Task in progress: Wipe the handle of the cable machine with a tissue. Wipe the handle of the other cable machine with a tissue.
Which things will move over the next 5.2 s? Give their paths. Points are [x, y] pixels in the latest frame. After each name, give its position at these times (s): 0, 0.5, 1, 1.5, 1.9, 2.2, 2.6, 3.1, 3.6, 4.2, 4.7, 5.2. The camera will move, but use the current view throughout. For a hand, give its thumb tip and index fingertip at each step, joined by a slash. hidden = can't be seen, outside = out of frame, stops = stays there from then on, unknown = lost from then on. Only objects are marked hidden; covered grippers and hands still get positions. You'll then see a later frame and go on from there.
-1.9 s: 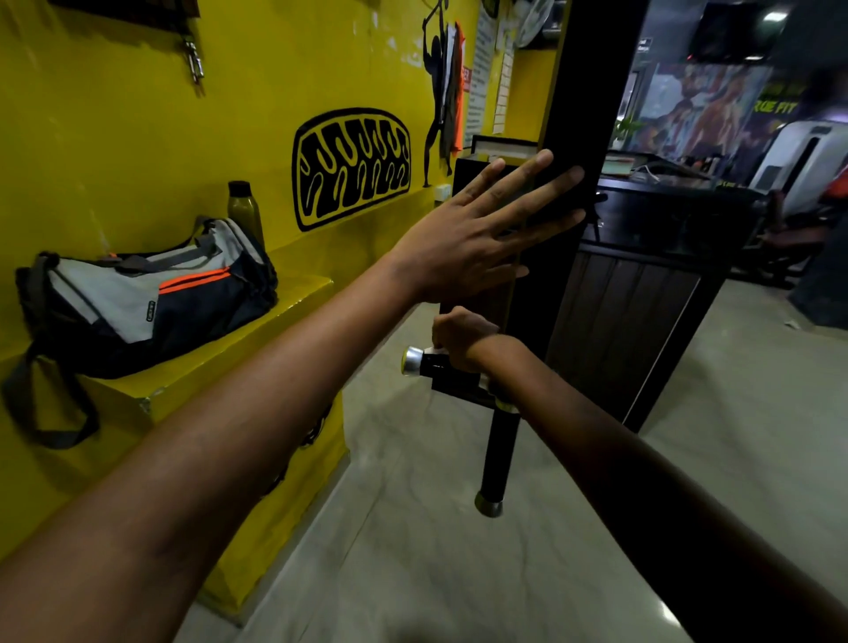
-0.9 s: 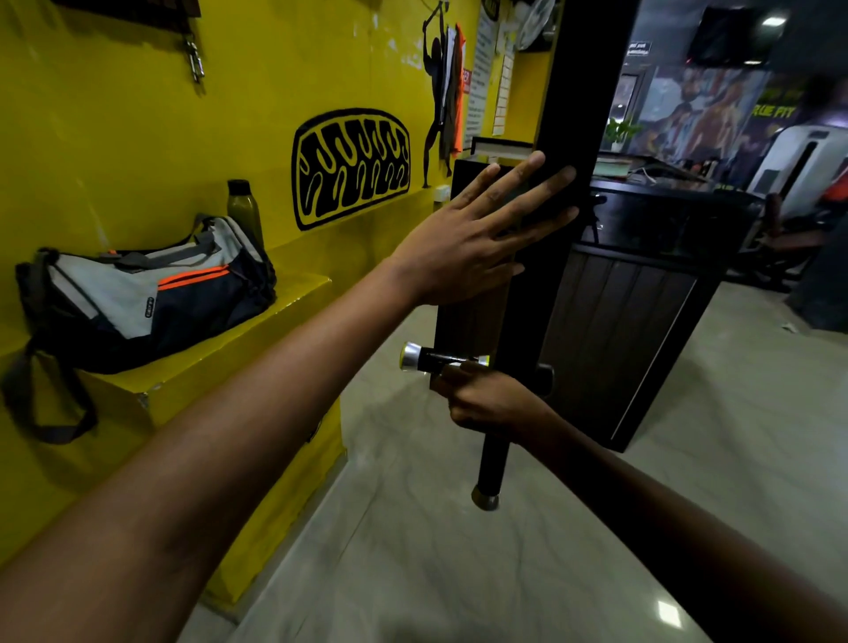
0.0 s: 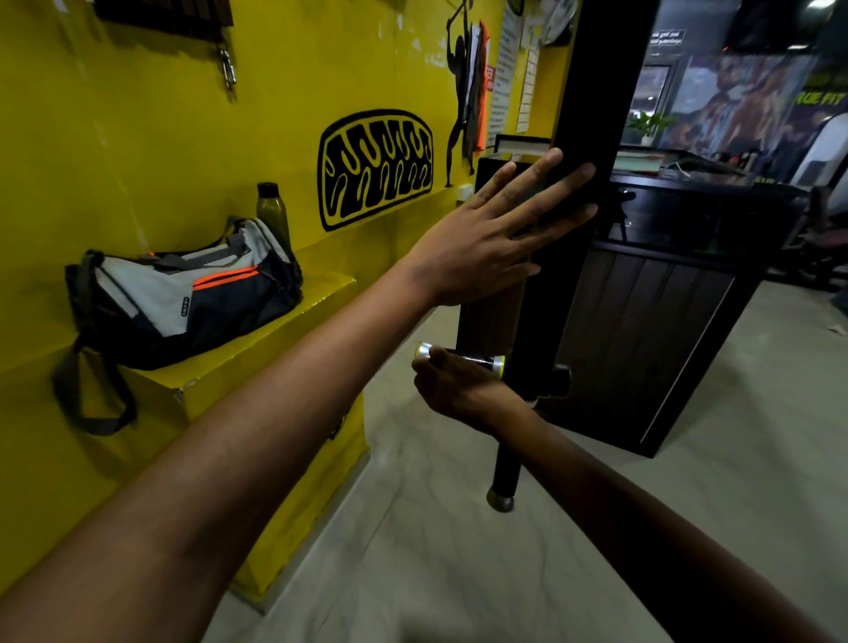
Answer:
small white tissue: [423, 354] [465, 370] [631, 414] outside outside hidden hidden hidden hidden hidden hidden hidden
left hand: [532, 257]/[579, 201] [505, 280]/[538, 220] [544, 451]/[545, 401] [799, 499]/[778, 436] outside outside unknown
right hand: [432, 375]/[434, 379] [488, 379]/[474, 351] [657, 422]/[656, 412] outside outside unknown

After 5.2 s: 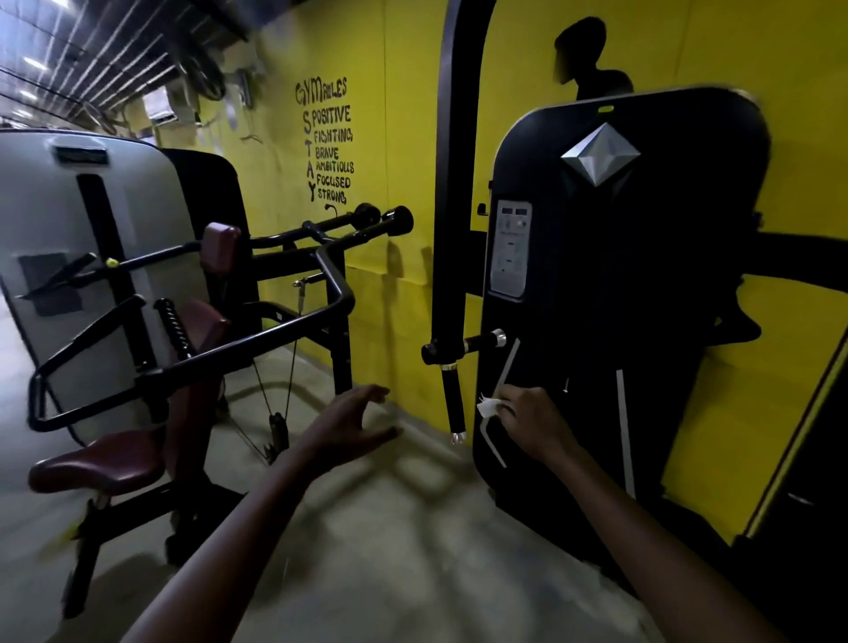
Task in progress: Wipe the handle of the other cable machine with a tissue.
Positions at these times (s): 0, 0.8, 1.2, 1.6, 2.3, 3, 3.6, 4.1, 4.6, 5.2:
small white tissue: [490, 407] [490, 366] [489, 344] [487, 337] [471, 334] [466, 336] [491, 331] [467, 338] [463, 337] [483, 335]
left hand: [408, 423]/[392, 385] [429, 372]/[421, 349] [450, 351]/[434, 331] [462, 352]/[446, 329] [467, 305]/[452, 257] stops
right hand: [503, 400]/[504, 407] [500, 362]/[501, 369] [496, 340]/[493, 342] [493, 334]/[497, 338] [481, 337]/[470, 334] [487, 342]/[470, 340] [506, 337]/[493, 332] [477, 353]/[468, 344] [485, 337]/[465, 332] [490, 330]/[487, 335]

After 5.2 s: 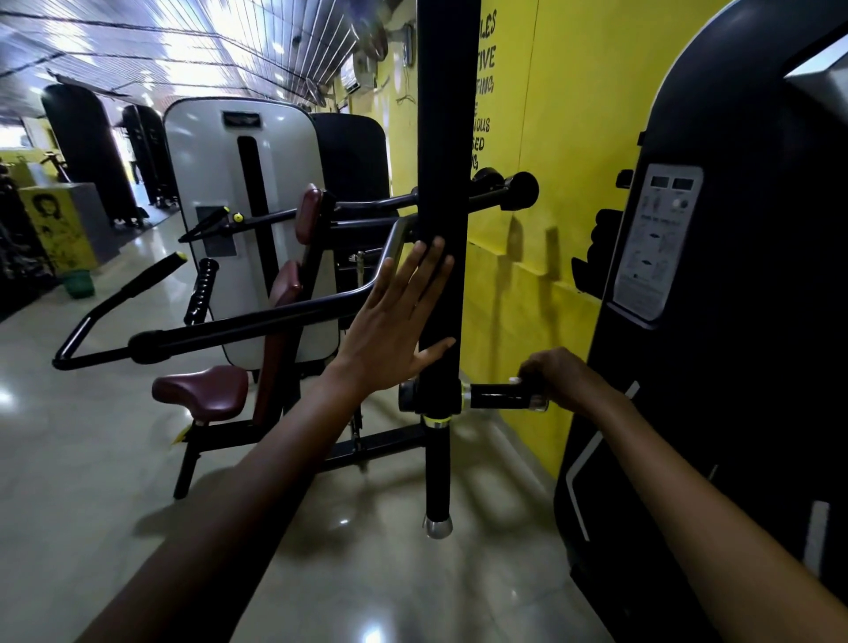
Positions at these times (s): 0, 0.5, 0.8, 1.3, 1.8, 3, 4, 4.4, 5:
small white tissue: [518, 381] [478, 379] [466, 373] [472, 416] [479, 405] [457, 430] [431, 492] [429, 530] [429, 439]
right hand: [530, 376]/[527, 382] [490, 383]/[477, 372] [476, 386]/[461, 371] [489, 419]/[477, 403] [494, 409]/[487, 403] [462, 429]/[462, 425] [445, 502]/[433, 490] [441, 547]/[433, 536] [437, 450]/[433, 427]

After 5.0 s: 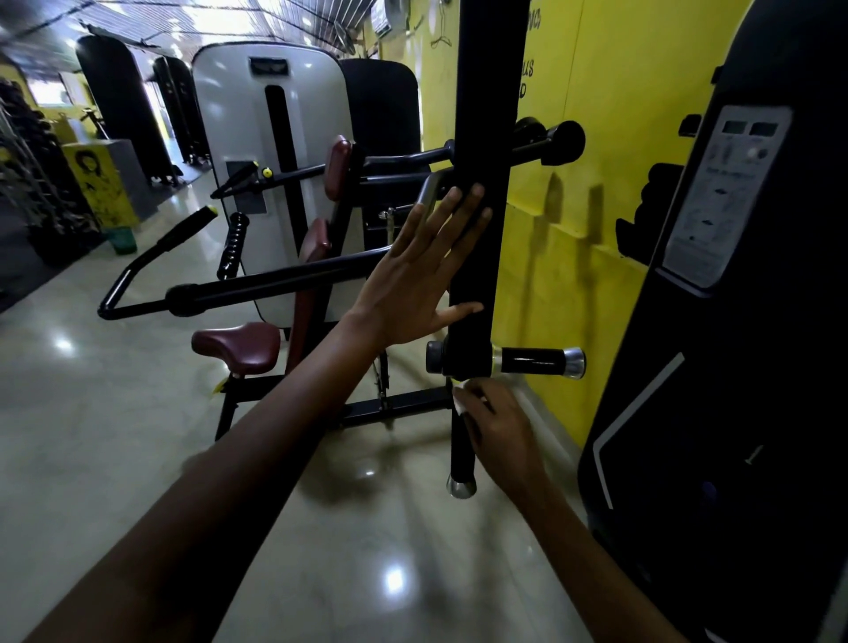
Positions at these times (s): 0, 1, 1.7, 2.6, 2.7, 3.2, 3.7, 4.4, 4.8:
small white tissue: [460, 402] [481, 438] [482, 437] [492, 400] [490, 412] [484, 480] [438, 390] [450, 463] [455, 454]
left hand: [487, 299]/[478, 209] [483, 308]/[477, 218] [482, 316]/[475, 224] stops
right hand: [467, 412]/[464, 389] [485, 444]/[476, 433] [484, 441]/[479, 435] [482, 401]/[480, 396] [482, 414]/[480, 410] [480, 477]/[476, 475] [454, 406]/[444, 391] [475, 502]/[464, 508] [461, 421]/[451, 411]

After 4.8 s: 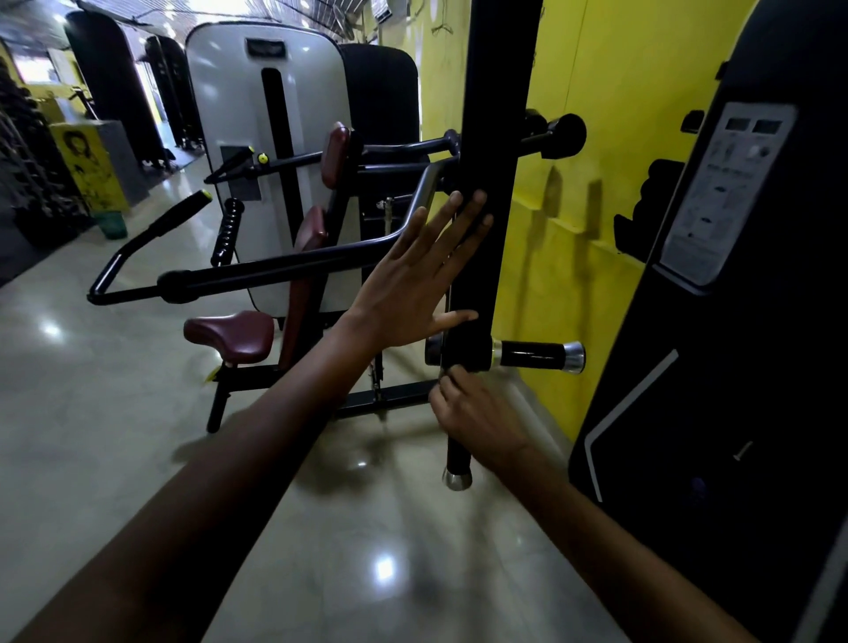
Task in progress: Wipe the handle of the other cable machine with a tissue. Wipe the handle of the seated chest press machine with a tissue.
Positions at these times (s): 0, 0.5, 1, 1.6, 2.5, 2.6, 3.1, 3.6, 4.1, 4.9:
small white tissue: [451, 447] [460, 434] [470, 421] [481, 407] [479, 402] [467, 397] [303, 313] [207, 277] [186, 251] [214, 218]
left hand: [482, 309]/[480, 216] [484, 309]/[484, 217] [483, 308]/[482, 215] [480, 309]/[478, 217] [436, 343]/[416, 257] [413, 347]/[391, 273] [230, 344]/[218, 301] [134, 305]/[125, 273] [115, 256]/[116, 229] [173, 217]/[171, 189]
right hand: [458, 414]/[448, 404] [459, 468]/[452, 463] [485, 423]/[477, 420] [473, 407]/[460, 401] [492, 403]/[482, 400] [465, 392]/[462, 389] [303, 311]/[314, 310] [212, 274]/[200, 263] [193, 253]/[183, 243] [220, 220]/[213, 211]

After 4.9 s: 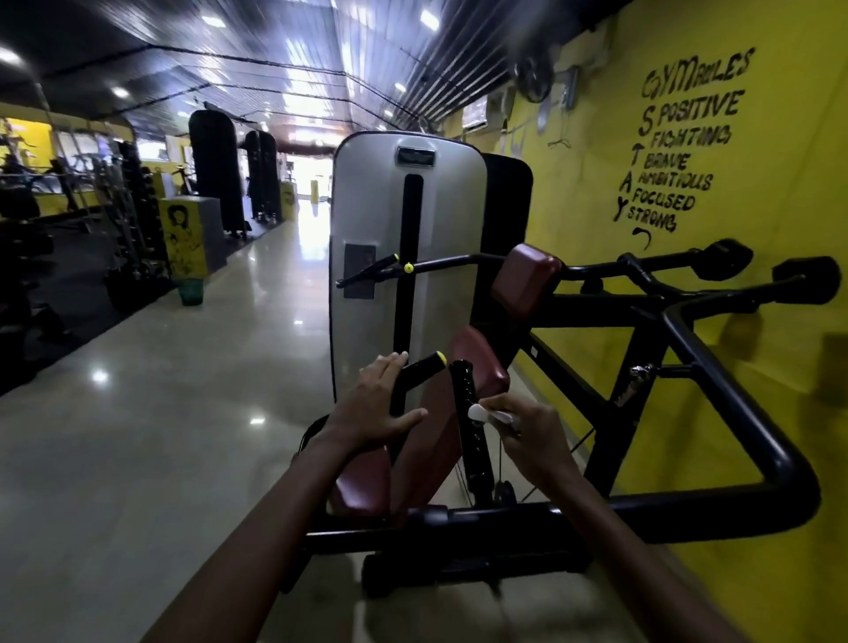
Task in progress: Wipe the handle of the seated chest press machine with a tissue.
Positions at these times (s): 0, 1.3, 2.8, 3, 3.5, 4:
small white tissue: [482, 414] [456, 366] [480, 365] [470, 361] [467, 398] [480, 464]
right hand: [491, 418]/[481, 402] [468, 377]/[458, 376] [490, 371]/[482, 361] [478, 366]/[473, 357] [464, 400]/[465, 404] [481, 467]/[481, 467]

